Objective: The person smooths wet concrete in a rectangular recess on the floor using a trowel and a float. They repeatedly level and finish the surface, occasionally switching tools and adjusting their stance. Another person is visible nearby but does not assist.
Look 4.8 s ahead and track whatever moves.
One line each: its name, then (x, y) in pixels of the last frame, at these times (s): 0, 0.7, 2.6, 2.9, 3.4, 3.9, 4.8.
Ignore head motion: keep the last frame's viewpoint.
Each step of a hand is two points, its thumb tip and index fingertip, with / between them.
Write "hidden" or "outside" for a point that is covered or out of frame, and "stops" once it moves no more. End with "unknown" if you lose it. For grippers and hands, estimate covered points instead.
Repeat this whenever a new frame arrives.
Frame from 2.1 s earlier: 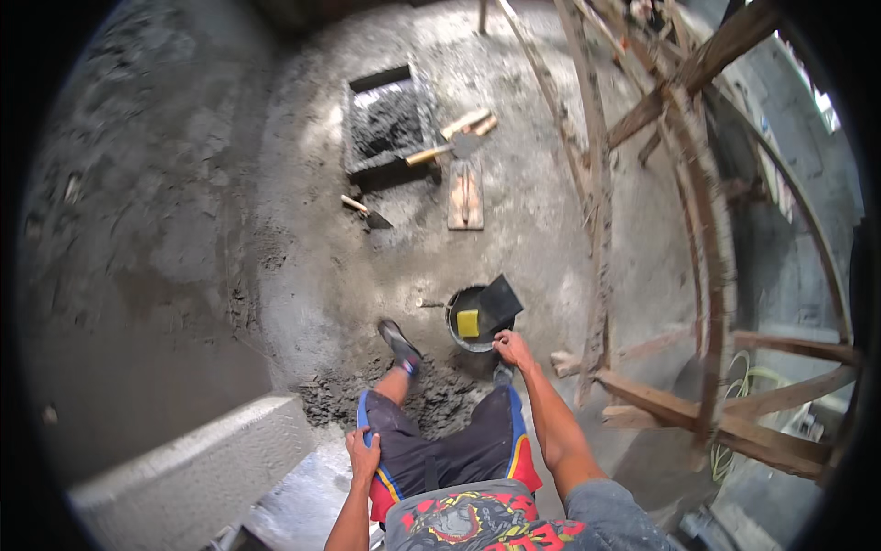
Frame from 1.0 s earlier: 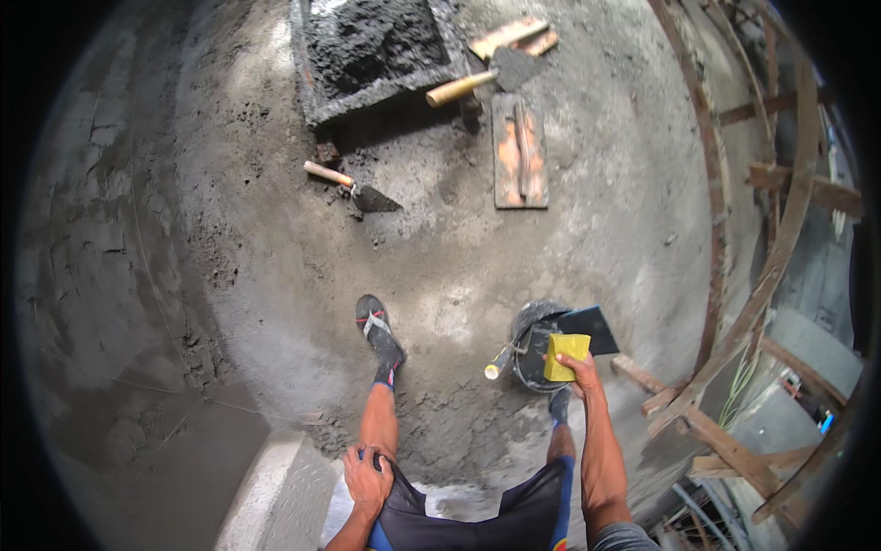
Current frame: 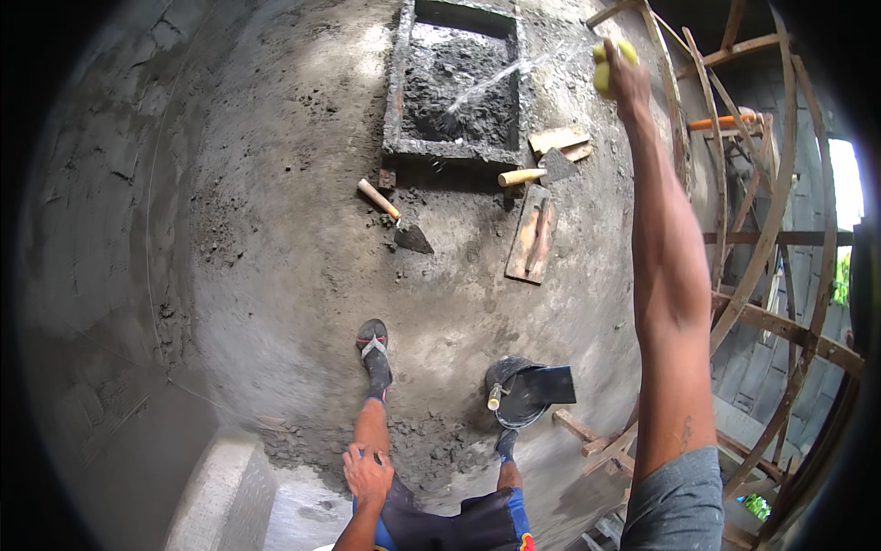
yellow sponge: (613, 66) (514, 401) (638, 182) (531, 409) (502, 398) (570, 378) (618, 7)
small trowel with orange-banded handle: (398, 222) (399, 222) (441, 316) stops
left hand: (382, 457)/(373, 453) (403, 238)/(403, 218) (435, 420)/(431, 420) (463, 393)/(458, 392) (465, 403)/(464, 405) (462, 390)/(462, 391) (430, 345)/(433, 347)
right hand: (598, 43)/(600, 59) (503, 412)/(518, 395) (633, 166)/(645, 157) (524, 408)/(538, 399) (494, 405)/(506, 393) (572, 383)/(567, 351) (610, 3)/(622, 18)

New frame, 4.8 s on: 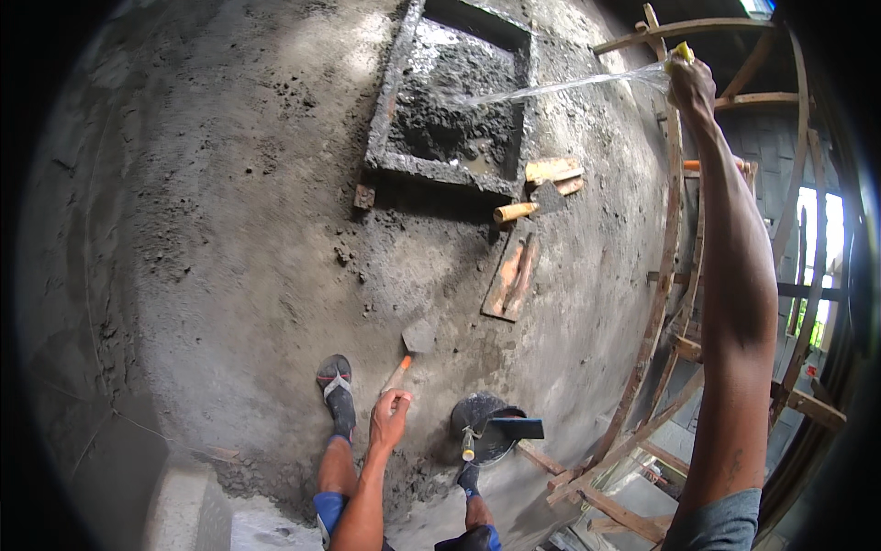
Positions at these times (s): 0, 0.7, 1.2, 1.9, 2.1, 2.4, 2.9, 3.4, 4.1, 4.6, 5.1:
yellow sponge: (681, 58) (471, 443) (471, 443) (625, 166) (630, 78) (663, 73) (507, 453) (486, 439) stops
large trowel with yellow wooden handle: (534, 205) (534, 205) (534, 205) (534, 205) (534, 205) (534, 205) (534, 205) (534, 205) (534, 205) (533, 208) (477, 181)
left hand: (407, 399)/(409, 398) (422, 442)/(423, 438) (415, 444)/(418, 439) (406, 422)/(410, 415) (403, 418)/(407, 409) (402, 419)/(407, 411) (410, 437)/(414, 431) (361, 480)/(368, 473) (187, 418)/(199, 416) (389, 142)/(391, 150) (403, 105)/(397, 114)
right hand: (669, 50)/(673, 66) (471, 443)/(484, 433) (477, 442)/(483, 423) (630, 154)/(615, 142) (623, 64)/(614, 72) (639, 72)/(640, 75) (499, 457)/(515, 433) (553, 447)/(556, 439) (530, 239)/(526, 248) (509, 216)/(509, 235) (464, 254)/(479, 252)

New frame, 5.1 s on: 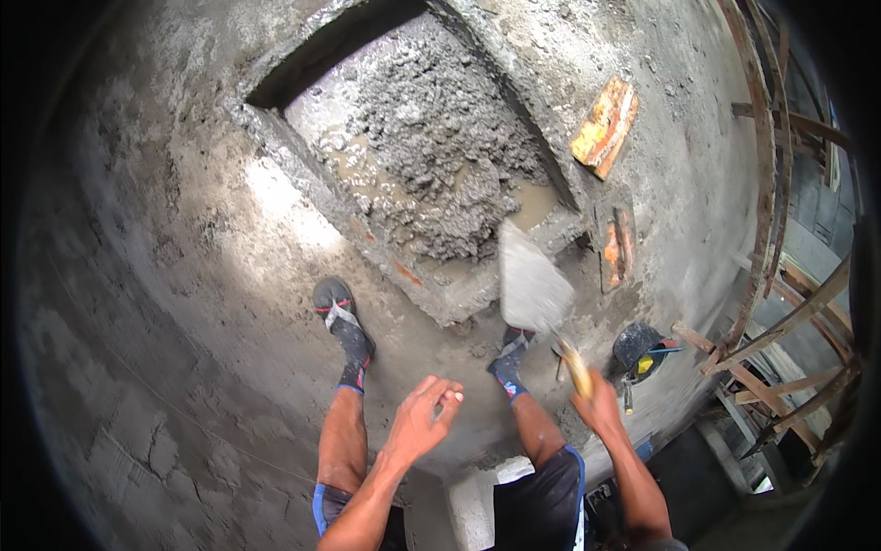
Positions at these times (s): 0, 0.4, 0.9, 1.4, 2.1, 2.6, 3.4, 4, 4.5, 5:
large trowel with yellow wooden handle: (553, 328) (509, 171) (564, 293) (494, 252) (561, 272) (500, 287) (503, 290) (490, 299) (486, 296) (509, 276)
left hand: (457, 396)/(457, 389) (452, 380)/(452, 374) (460, 374)/(462, 368) (455, 380)/(458, 375) (443, 367)/(446, 361) (438, 368)/(442, 365) (442, 372)/(444, 367) (438, 374)/(441, 370) (436, 371)/(439, 367) (450, 375)/(452, 371)
right hand: (573, 390)/(584, 371) (510, 227)/(536, 231) (574, 353)/(592, 352) (503, 270)/(497, 304) (558, 332)/(572, 339) (492, 307)/(486, 329) (494, 306)/(490, 331) (481, 315)/(483, 339) (474, 317)/(481, 332) (506, 310)/(528, 315)

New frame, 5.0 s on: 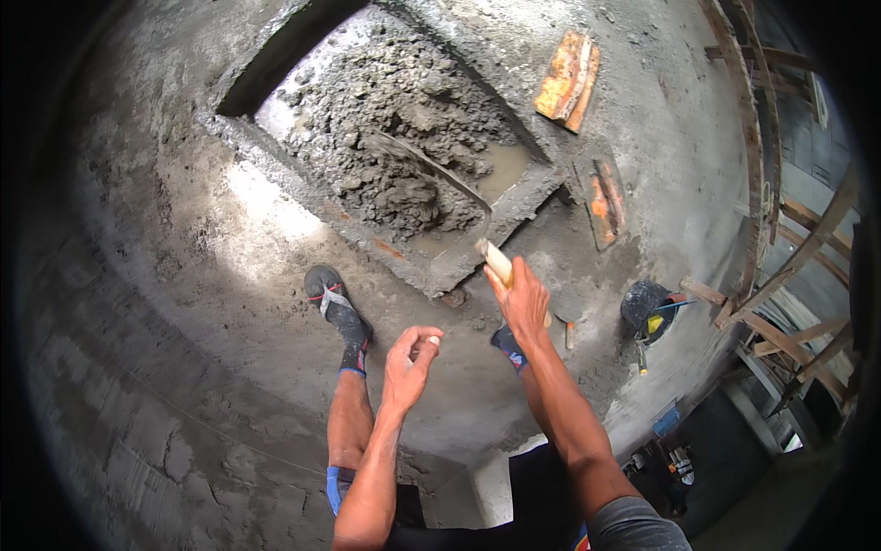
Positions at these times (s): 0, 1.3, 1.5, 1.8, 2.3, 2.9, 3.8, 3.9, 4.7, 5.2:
large trowel with yellow wooden handle: (480, 231) (420, 198) (462, 254) (463, 242) (431, 227) (514, 277) (411, 174) (431, 225) (384, 189) (406, 220)
left hand: (435, 340)/(438, 337) (426, 329)/(432, 325) (423, 324)/(429, 321) (412, 324)/(419, 320) (421, 328)/(427, 326) (422, 325)/(427, 318) (420, 326)/(426, 323) (421, 324)/(426, 321) (410, 325)/(417, 321) (417, 320)/(424, 316)
right hand: (489, 271)/(513, 274) (456, 200)/(455, 260) (482, 284)/(497, 305) (466, 269)/(490, 267) (449, 265)/(461, 268) (518, 303)/(543, 306) (447, 178)/(443, 227) (466, 230)/(464, 279) (396, 185)/(407, 223) (433, 245)/(433, 276)

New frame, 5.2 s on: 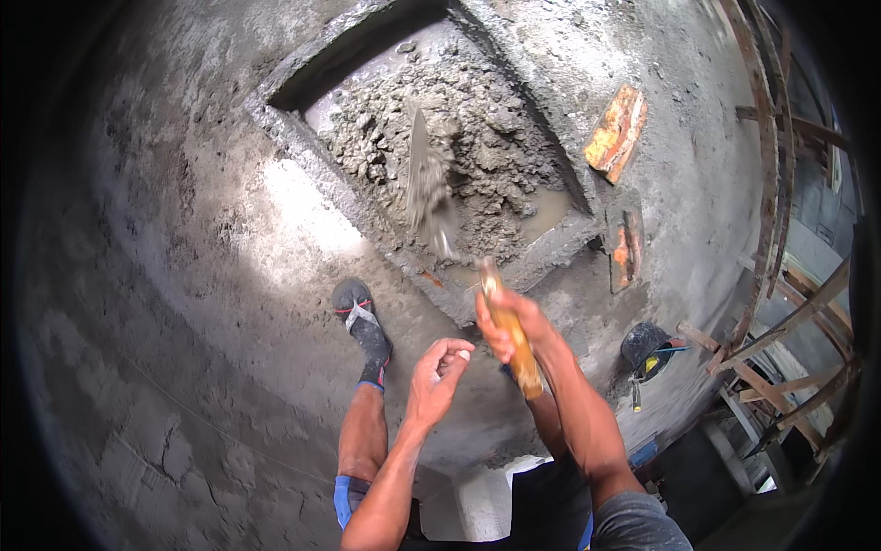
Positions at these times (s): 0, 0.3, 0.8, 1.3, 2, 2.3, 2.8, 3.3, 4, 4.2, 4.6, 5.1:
large trowel with yellow wooden handle: (469, 262) (560, 329) (485, 165) (571, 269) (472, 191) (561, 241) (505, 229) (532, 288) (507, 273) (495, 277) (489, 331) (462, 303)
left hand: (464, 356)/(469, 352) (475, 361)/(478, 356) (465, 360)/(469, 355) (463, 358)/(467, 354) (459, 352)/(462, 347) (467, 351)/(472, 347) (471, 361)/(474, 357) (474, 354)/(476, 352) (418, 342)/(425, 344) (385, 334)/(391, 339) (343, 411)/(344, 411) (357, 334)/(351, 330)
right hand: (495, 291)/(488, 319) (552, 358)/(559, 367) (475, 196)/(489, 207) (554, 308)/(571, 308) (458, 217)/(472, 214) (552, 271)/(569, 268) (482, 259)/(487, 261) (520, 303)/(532, 303) (477, 286)/(481, 287) (465, 292)/(470, 291) (468, 339)/(465, 351) (437, 304)/(435, 315)

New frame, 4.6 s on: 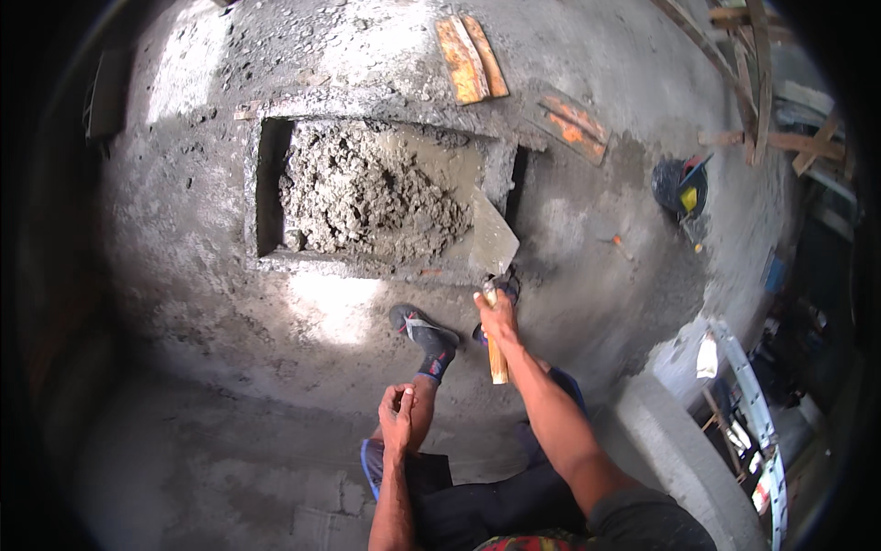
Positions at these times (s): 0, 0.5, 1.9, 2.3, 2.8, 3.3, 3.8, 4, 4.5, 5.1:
large trowel with yellow wooden handle: (490, 278) (472, 269) (389, 256) (466, 263) (427, 277) (355, 272) (446, 257) (453, 232) (378, 230) (362, 261)
left hand: (408, 391)/(412, 391) (386, 340)/(386, 340) (385, 321)/(398, 314) (443, 297)/(458, 325) (399, 306)/(401, 339) (319, 309)/(322, 338) (419, 298)/(427, 325) (436, 269)/(439, 298) (377, 275)/(401, 274) (370, 332)/(397, 329)
right hand: (475, 294)/(486, 303) (455, 282)/(459, 291) (373, 281)/(385, 278) (452, 272)/(456, 278) (403, 287)/(403, 291) (328, 283)/(330, 288) (422, 263)/(428, 269) (430, 242)/(435, 247) (369, 244)/(374, 245) (341, 278)/(357, 290)

